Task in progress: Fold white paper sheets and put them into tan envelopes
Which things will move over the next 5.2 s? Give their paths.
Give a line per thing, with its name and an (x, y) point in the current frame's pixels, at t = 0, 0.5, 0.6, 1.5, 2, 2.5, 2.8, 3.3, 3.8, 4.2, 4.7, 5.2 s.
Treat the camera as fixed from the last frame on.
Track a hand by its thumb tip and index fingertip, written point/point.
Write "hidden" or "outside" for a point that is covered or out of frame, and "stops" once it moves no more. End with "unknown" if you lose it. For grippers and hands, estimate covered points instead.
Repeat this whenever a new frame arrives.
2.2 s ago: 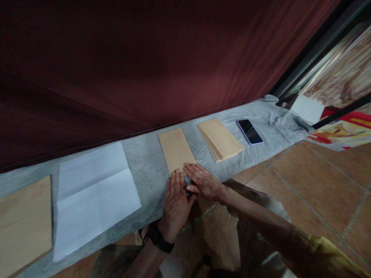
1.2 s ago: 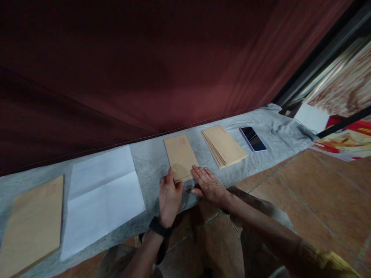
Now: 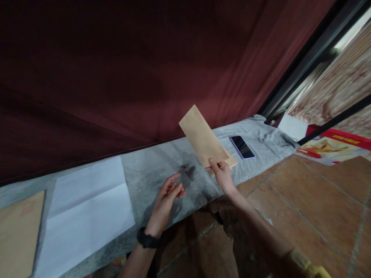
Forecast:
tan envelope: (203, 139) (215, 149) (216, 151) stops
white paper sheet: (87, 208) (87, 208) (87, 208) (87, 208) (87, 208) (87, 208) (85, 211) (130, 184) (169, 188) stops
left hand: (181, 184)/(180, 176) (185, 188)/(184, 181) (185, 188)/(184, 181) (136, 191)/(129, 183) (75, 217)/(57, 227) (76, 217)/(56, 225) (63, 215)/(49, 224) (91, 194)/(86, 186) (172, 196)/(177, 183) (163, 196)/(174, 184) (137, 215)/(159, 196) (136, 232)/(157, 200)
right hand: (210, 159)/(207, 168) (224, 160)/(228, 163) (224, 161)/(229, 163) (210, 169)/(209, 166) (129, 221)/(131, 217) (123, 217)/(128, 212) (116, 221)/(121, 220) (167, 190)/(168, 186) (201, 200)/(199, 192) (202, 191)/(191, 181) (203, 187)/(185, 182) (203, 191)/(186, 182)

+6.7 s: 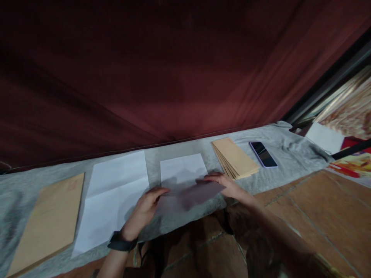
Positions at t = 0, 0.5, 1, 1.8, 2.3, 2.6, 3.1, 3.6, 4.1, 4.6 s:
white paper sheet: (185, 185) (184, 171) stops
left hand: (165, 201)/(172, 192) (166, 186)/(160, 195) (165, 184)/(163, 191) (164, 184)/(163, 191) (164, 184)/(163, 190) (164, 184)/(163, 189) (165, 184)/(163, 189) (164, 185)/(161, 187) (197, 198)/(189, 179) (197, 204)/(185, 183)
right hand: (208, 187)/(201, 182) (206, 176)/(208, 180) (206, 176)/(206, 167) (206, 176)/(206, 167) (206, 176)/(206, 167) (205, 176)/(204, 168) (195, 186)/(187, 177) unknown

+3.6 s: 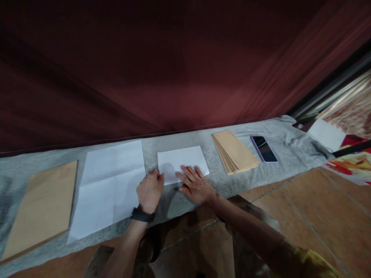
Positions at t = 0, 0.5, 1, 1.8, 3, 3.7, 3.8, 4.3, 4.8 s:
left hand: (161, 176)/(158, 178) (194, 190)/(188, 172) (194, 196)/(183, 175) (192, 196)/(185, 177) (188, 197)/(176, 178) (183, 197)/(164, 181) (181, 194)/(164, 179) (193, 198)/(186, 179) (192, 198)/(186, 181)

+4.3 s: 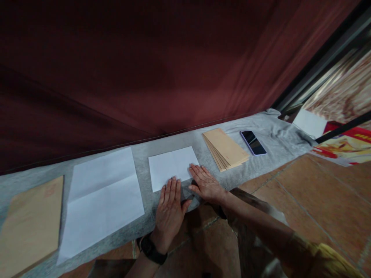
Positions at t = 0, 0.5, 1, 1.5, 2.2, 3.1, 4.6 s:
left hand: (188, 200)/(180, 182) (187, 200)/(180, 183) (187, 200)/(175, 183) (184, 199)/(167, 182) (180, 198)/(161, 183) (162, 186)/(157, 179) (157, 182)/(154, 188)
right hand: (190, 187)/(189, 170) (183, 196)/(179, 180) (187, 194)/(183, 177) (191, 190)/(188, 172) (195, 185)/(195, 167) (181, 194)/(176, 179) (190, 181)/(186, 168)

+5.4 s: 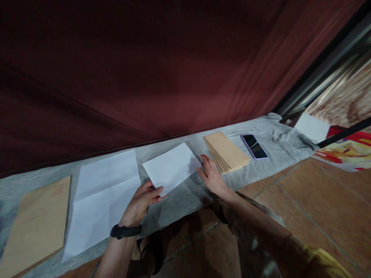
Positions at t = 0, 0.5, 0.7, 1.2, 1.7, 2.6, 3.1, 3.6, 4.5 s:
white paper sheet: (172, 168) (173, 166) (176, 168) (178, 181) (178, 183) (178, 181) (176, 173) (177, 178) (178, 183)
left hand: (166, 188)/(162, 184) (183, 191)/(178, 183) (188, 194)/(184, 184) (162, 184)/(160, 180) (165, 185)/(159, 183) (161, 187)/(160, 184) (164, 190)/(162, 190) (160, 191)/(164, 186) (186, 188)/(185, 173)
right hand: (199, 169)/(201, 156) (191, 173)/(187, 174) (190, 175)/(187, 174) (192, 183)/(190, 182) (197, 179)/(191, 171) (199, 183)/(189, 180) (194, 176)/(192, 178) (196, 181)/(190, 179) (182, 184)/(180, 170)

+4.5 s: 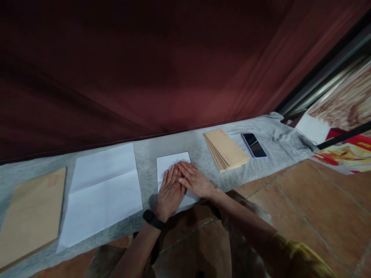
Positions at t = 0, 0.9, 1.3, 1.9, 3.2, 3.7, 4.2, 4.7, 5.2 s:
left hand: (183, 184)/(183, 169) (186, 192)/(182, 175) (186, 192)/(182, 176) (172, 187)/(170, 175) (156, 178)/(156, 173) (157, 193)/(164, 181) (164, 193)/(166, 191) (165, 193)/(167, 191) (164, 188)/(165, 188)
right hand: (179, 180)/(178, 166) (181, 171)/(180, 159) (186, 175)/(184, 162) (193, 182)/(188, 169) (199, 187)/(185, 179) (201, 182)/(188, 177) (194, 182)/(195, 187) (196, 183)/(195, 186) (195, 179)/(194, 179)

